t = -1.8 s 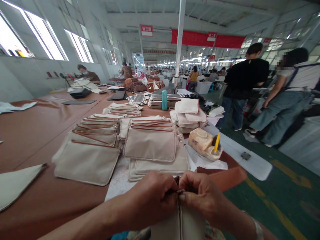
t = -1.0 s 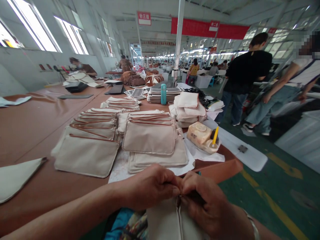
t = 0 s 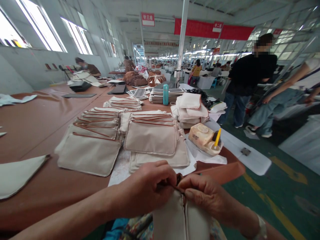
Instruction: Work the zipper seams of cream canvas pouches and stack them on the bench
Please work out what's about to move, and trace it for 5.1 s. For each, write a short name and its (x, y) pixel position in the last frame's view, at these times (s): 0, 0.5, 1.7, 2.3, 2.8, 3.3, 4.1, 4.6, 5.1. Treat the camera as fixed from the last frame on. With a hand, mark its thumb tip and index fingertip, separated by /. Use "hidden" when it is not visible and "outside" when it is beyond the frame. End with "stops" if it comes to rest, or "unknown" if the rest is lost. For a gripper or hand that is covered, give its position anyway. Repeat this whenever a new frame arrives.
cream canvas pouch with brown trim: (182, 216) (180, 219) (179, 230) (182, 231) (185, 225) (174, 224) (171, 215) (176, 217) (180, 215)
left hand: (168, 189)/(173, 191) (169, 193)/(168, 198) (175, 203)/(173, 208) (187, 203)/(170, 207) (187, 198)/(168, 200) unknown
right hand: (185, 194)/(181, 198) (184, 194)/(177, 198) (184, 202)/(182, 207) (187, 203)/(193, 209) (193, 201)/(197, 209) (202, 199)/(195, 197) (186, 207)/(190, 201) (187, 193)/(189, 196) (183, 189)/(186, 191)

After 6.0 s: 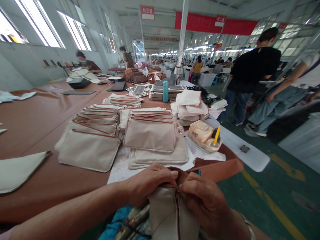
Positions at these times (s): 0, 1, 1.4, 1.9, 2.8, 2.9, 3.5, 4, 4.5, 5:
cream canvas pouch with brown trim: (174, 212) (176, 215) (175, 206) (159, 163) (162, 106) stops
cream canvas pouch with brown trim: (150, 135) (150, 135) (150, 135) (150, 135) (147, 137) (146, 138) (145, 139) (151, 181) (161, 198) (167, 202)
left hand: (179, 178)/(172, 193) (175, 172)/(170, 200) (185, 191)/(164, 198) unknown
right hand: (186, 196)/(180, 198) (186, 194)/(193, 205) (182, 186)/(185, 196) (164, 147)/(158, 146) (170, 130)/(171, 130) (174, 136)/(175, 137) (168, 133)/(167, 128) (165, 131)/(164, 125) (169, 179)/(169, 177) (177, 175)/(177, 182)

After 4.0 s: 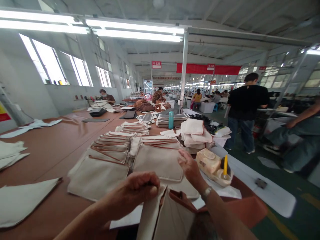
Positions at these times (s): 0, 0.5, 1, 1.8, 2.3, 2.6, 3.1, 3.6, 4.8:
cream canvas pouch with brown trim: (165, 215) (175, 238) outside outside outside outside outside outside outside
left hand: (159, 191)/(156, 196) (181, 207)/(176, 206) (185, 207)/(179, 221) (186, 216)/(183, 223) (184, 212)/(182, 218) (181, 209)/(182, 217) (191, 198)/(183, 219) (192, 226)/(186, 235) (188, 226)/(173, 222)
right hand: (177, 159)/(175, 153) (185, 207)/(184, 206) (191, 205)/(192, 213) (188, 219)/(191, 218) (187, 211)/(192, 213) (189, 210)/(192, 212) (196, 217)/(196, 220) (197, 209)/(195, 221) (194, 218)/(200, 234)

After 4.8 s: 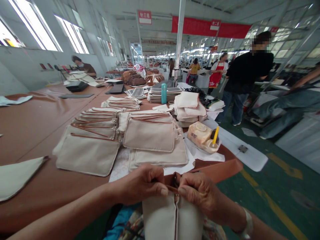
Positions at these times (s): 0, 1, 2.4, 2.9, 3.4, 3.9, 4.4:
cream canvas pouch with brown trim: (173, 215) (172, 215) (173, 222) (175, 221) (176, 219) (152, 225) (166, 212)
left hand: (172, 198)/(158, 194) (178, 193)/(177, 202) (179, 203)/(176, 210) (183, 226)/(171, 206) (170, 196)/(164, 205) (173, 204)/(160, 203) (170, 211)/(167, 190)
right hand: (178, 191)/(184, 200) (191, 199)/(182, 197) (185, 197)/(191, 210) (185, 198)/(192, 205) (187, 191)/(194, 202) (186, 218)/(201, 211) (170, 193)/(177, 195)

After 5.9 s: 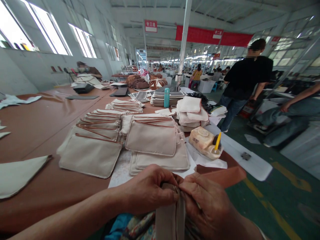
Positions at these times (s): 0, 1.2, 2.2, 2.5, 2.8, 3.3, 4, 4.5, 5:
cream canvas pouch with brown trim: (170, 215) (177, 215) (181, 217) (181, 215) (180, 217) (176, 220) (181, 224) (179, 226) (180, 221)
left hand: (178, 201)/(179, 205) (178, 206)/(174, 203) (186, 198)/(178, 199) (182, 195)/(176, 201) (178, 196)/(172, 201) (184, 182)/(179, 202) (182, 205)/(179, 212) (181, 206)/(176, 211) (175, 177)/(173, 199)
right hand: (185, 195)/(178, 194) (184, 187)/(189, 197) (181, 188)/(184, 198) (183, 187)/(185, 195) (178, 193)/(181, 194) (187, 198)/(184, 204) (189, 186)/(191, 205) (194, 205)/(191, 209) (187, 197)/(191, 206)

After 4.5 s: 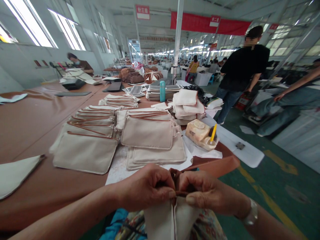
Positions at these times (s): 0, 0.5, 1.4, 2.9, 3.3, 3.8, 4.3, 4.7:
cream canvas pouch with brown trim: (173, 216) (173, 211) (175, 207) (174, 209) (173, 210) (171, 214) (174, 218) (173, 221)
left hand: (174, 197)/(170, 203) (168, 170)/(166, 191) (163, 184)/(165, 186) (161, 183)/(162, 190) (165, 170)/(167, 185) (175, 186)/(164, 200) (168, 221)/(166, 204) (180, 190)/(165, 208)
right hand: (187, 196)/(185, 200) (181, 188)/(185, 196) (182, 183)/(180, 191) (181, 187)/(180, 195) (184, 190)/(183, 199) (185, 196)/(186, 205) (184, 197)/(185, 205) (182, 196)/(185, 207)

